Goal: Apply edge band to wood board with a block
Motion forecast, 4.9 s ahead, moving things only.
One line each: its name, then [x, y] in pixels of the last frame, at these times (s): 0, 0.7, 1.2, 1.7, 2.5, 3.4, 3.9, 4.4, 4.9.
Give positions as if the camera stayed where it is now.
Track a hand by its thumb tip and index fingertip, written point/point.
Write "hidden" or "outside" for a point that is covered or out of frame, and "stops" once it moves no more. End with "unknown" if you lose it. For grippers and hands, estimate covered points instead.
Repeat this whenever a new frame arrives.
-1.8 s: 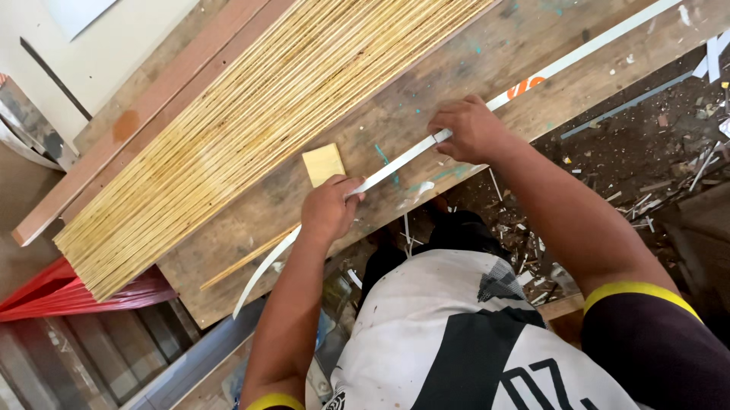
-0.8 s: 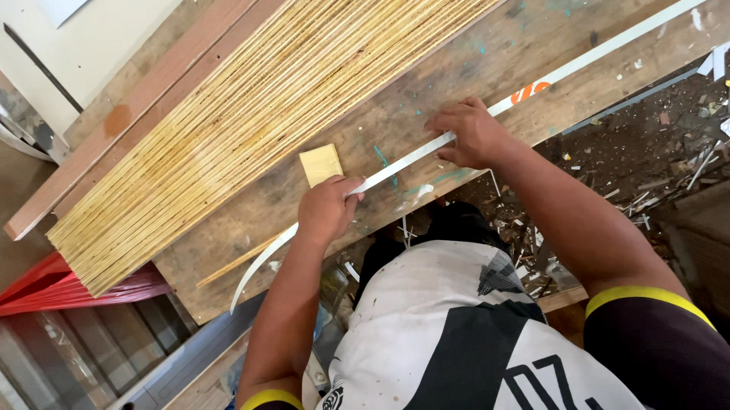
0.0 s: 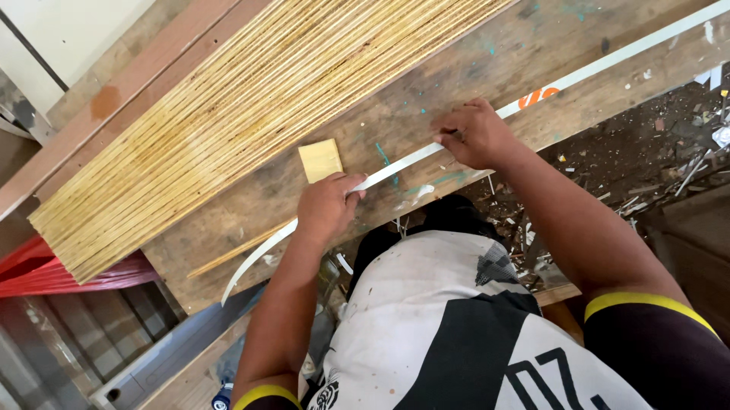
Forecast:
long white edge band strip: [427, 151] [423, 154] [423, 154] [398, 168] [368, 182] [336, 197] [319, 210] [335, 199] [328, 202]
left hand: [358, 195]/[365, 183] [363, 192]/[368, 182] [364, 195]/[367, 183] [363, 192]/[369, 181] [284, 233]/[286, 224] [268, 243]/[272, 226] [246, 259]/[246, 238] [222, 269]/[221, 254] [211, 273]/[209, 260]
right hand: [437, 144]/[435, 136] [435, 148]/[438, 143] [441, 146]/[438, 139] [406, 173]/[401, 156] [384, 179]/[388, 172] [349, 202]/[345, 185] [328, 204]/[337, 199] [302, 219]/[307, 214] [305, 228]/[290, 209]

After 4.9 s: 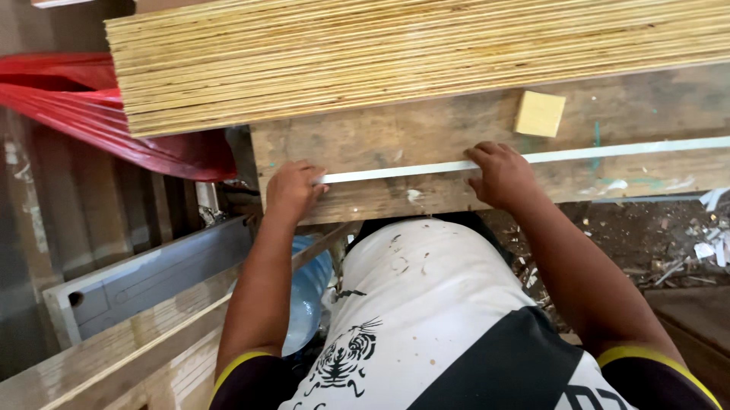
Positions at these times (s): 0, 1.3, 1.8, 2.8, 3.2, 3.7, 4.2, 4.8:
long white edge band strip: [536, 157] [620, 142] [679, 140] [588, 157] [595, 161] [603, 154] [637, 151] [607, 154]
small yellow wooden block: [540, 114] [539, 112] [618, 143] [496, 161] [468, 167] [563, 151] [571, 147] [670, 128]
left hand: [324, 186]/[325, 172] [389, 173]/[386, 159] [451, 164]/[450, 156] [466, 171]/[478, 166] [465, 173]/[472, 171] [475, 168]/[471, 165] [501, 171]/[504, 156] [525, 169]/[537, 154]
right hand: [468, 177]/[464, 152] [523, 125]/[557, 107] [603, 149]/[619, 139] [493, 178]/[516, 156] [463, 183]/[483, 164] [558, 164]/[571, 155] [576, 164]/[598, 143] [670, 147]/[693, 129]

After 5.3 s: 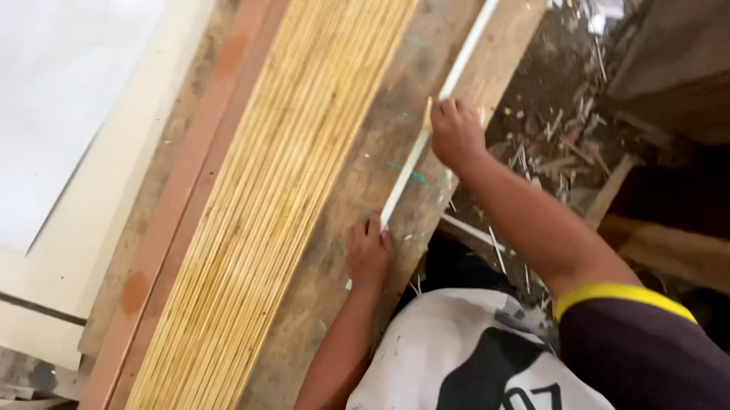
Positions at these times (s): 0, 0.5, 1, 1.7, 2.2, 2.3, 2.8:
long white edge band strip: [415, 154] [428, 126] [445, 93] [464, 59] stops
small yellow wooden block: [429, 113] [465, 35] [460, 48] outside outside outside outside
left hand: [386, 231]/[378, 216] [383, 228]/[379, 212] [418, 180]/[396, 162] [425, 152]/[418, 137] [425, 152]/[416, 142] [424, 151]/[416, 141] [421, 159]/[412, 144]
right hand: [440, 126]/[436, 104] [482, 53]/[475, 28] [480, 50]/[475, 35] outside outside outside outside

